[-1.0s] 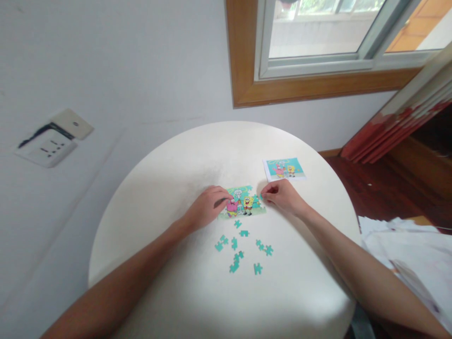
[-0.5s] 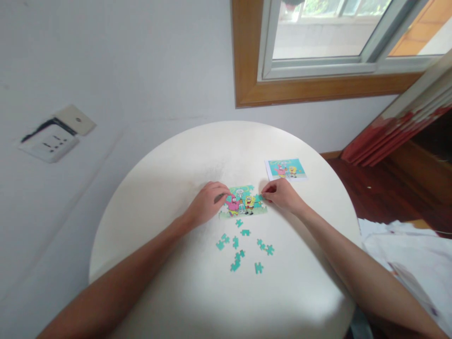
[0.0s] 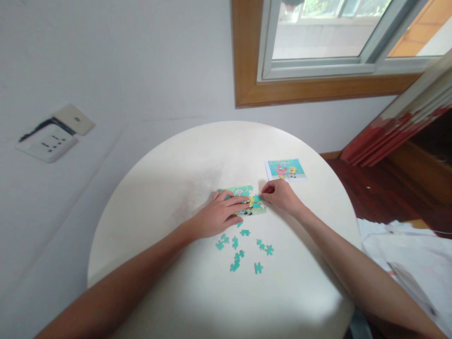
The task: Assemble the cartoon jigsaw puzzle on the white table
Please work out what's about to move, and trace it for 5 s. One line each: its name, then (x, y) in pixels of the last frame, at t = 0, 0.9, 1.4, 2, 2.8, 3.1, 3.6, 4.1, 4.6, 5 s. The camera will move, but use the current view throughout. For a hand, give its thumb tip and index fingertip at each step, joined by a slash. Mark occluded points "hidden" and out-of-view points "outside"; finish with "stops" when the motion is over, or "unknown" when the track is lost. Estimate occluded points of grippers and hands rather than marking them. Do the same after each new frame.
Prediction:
left hand: (242, 219)/(253, 207) (224, 188)/(228, 189) (225, 192)/(231, 192) (228, 196)/(235, 192) (251, 214)/(257, 203) (251, 213)/(257, 203) (251, 211)/(257, 202) (251, 211)/(257, 202) (234, 194)/(240, 186) (214, 190)/(217, 189)
right hand: (263, 195)/(263, 197) (274, 196)/(263, 197) (274, 198)/(262, 198) (266, 199)/(260, 196) (266, 199)/(261, 198) (264, 199)/(261, 197) (265, 199)/(262, 196) (266, 197)/(262, 193) (265, 197)/(261, 197) (260, 192)/(261, 196)

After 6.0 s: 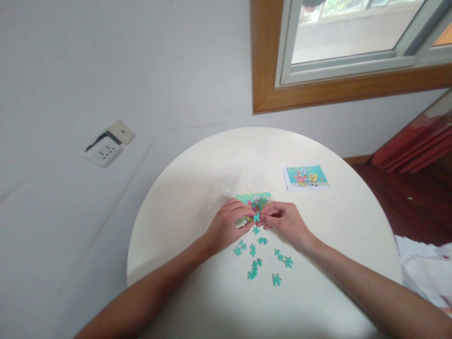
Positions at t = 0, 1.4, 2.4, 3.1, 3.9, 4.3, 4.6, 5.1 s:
teal jigsaw piece: (256, 217) (238, 216) (239, 218) stops
teal jigsaw edge piece: (263, 241) (263, 241) (263, 241) (263, 241) (263, 241) (263, 242) (239, 208) (241, 210)
left hand: (254, 220)/(257, 219) (232, 215)/(239, 218) (224, 217)/(240, 216) (227, 218)/(241, 218) (262, 244)/(263, 243) (260, 242)/(260, 247) (238, 207)/(239, 208) (243, 210)/(246, 210)
right hand: (257, 218)/(262, 218) (262, 217)/(257, 220) (262, 228)/(246, 225) (285, 194)/(276, 192) (283, 194)/(275, 192) (281, 196)/(274, 194) (280, 197)/(272, 196) (279, 198)/(271, 197)

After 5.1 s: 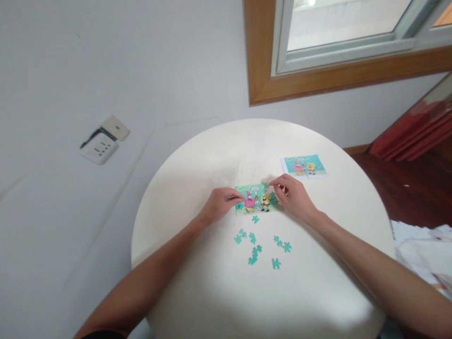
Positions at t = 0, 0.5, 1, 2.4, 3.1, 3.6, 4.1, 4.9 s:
teal jigsaw edge piece: (239, 201) (239, 200) (239, 201) (239, 202) (239, 202) (239, 202) (238, 201) (264, 231)
left hand: (242, 200)/(245, 201) (241, 198)/(243, 197) (239, 205)/(244, 209) (244, 207)/(245, 203) (244, 208)/(242, 202) (242, 207)/(241, 201) (239, 201)/(237, 201) (262, 257)/(258, 248)

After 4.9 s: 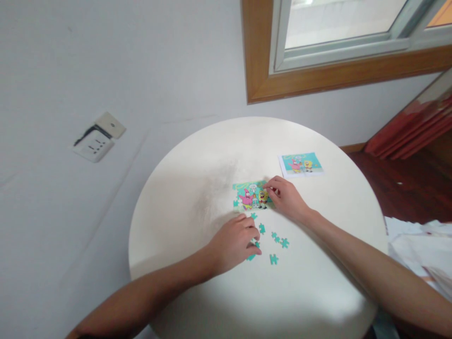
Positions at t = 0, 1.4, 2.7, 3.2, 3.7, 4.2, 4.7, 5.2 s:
teal jigsaw piece: (256, 245) (249, 210) (237, 199) (237, 198) stops
left hand: (260, 254)/(256, 244) (249, 213)/(249, 204) (237, 197)/(240, 197) (231, 203)/(243, 206) (234, 199)/(245, 201) (235, 200)/(247, 201) (238, 201)/(249, 201) (243, 205)/(253, 205)
right hand: (269, 190)/(263, 191) (250, 216)/(254, 216) (258, 201)/(255, 206) (267, 190)/(264, 193) (261, 229)/(262, 226) (276, 236)/(260, 227) (267, 228)/(266, 226) (269, 236)/(261, 231)

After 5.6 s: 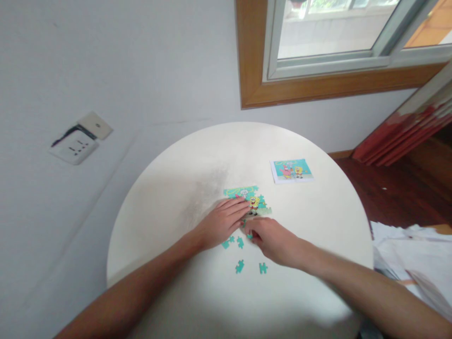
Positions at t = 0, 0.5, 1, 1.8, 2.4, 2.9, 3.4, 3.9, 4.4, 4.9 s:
teal jigsaw edge piece: (250, 234) (269, 201) (267, 202) stops
left hand: (243, 222)/(253, 210) (244, 224)/(253, 211) (244, 224)/(253, 211) (244, 224)/(253, 211) (244, 225)/(253, 211) (228, 216)/(227, 187) (225, 219)/(225, 190) (229, 212)/(235, 205) (237, 222)/(239, 225) (236, 219)/(234, 223)
right hand: (257, 237)/(251, 242) (270, 201)/(269, 202) (270, 203)/(267, 203) (269, 208)/(270, 205) (269, 211)/(270, 208) (274, 207)/(275, 205) (274, 213)/(273, 204) (274, 192)/(279, 195) (278, 186)/(278, 191) (266, 240)/(269, 238)

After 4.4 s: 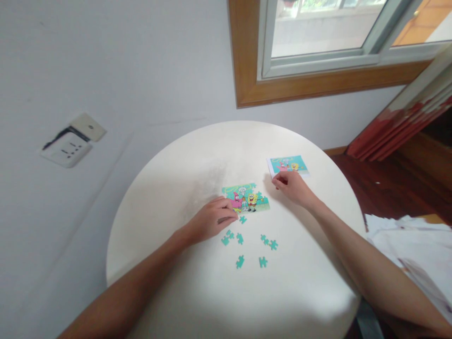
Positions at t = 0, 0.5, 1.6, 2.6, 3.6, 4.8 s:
teal jigsaw piece: (265, 239) (265, 239) hidden (257, 185) stops
left hand: (236, 218)/(238, 221) (234, 215)/(233, 220) (228, 207)/(228, 211) (238, 217)/(245, 209) stops
right hand: (275, 182)/(275, 187) (264, 235)/(268, 233) (268, 253)/(252, 242) (259, 187)/(258, 188) (257, 187)/(256, 188) (264, 188)/(254, 191)

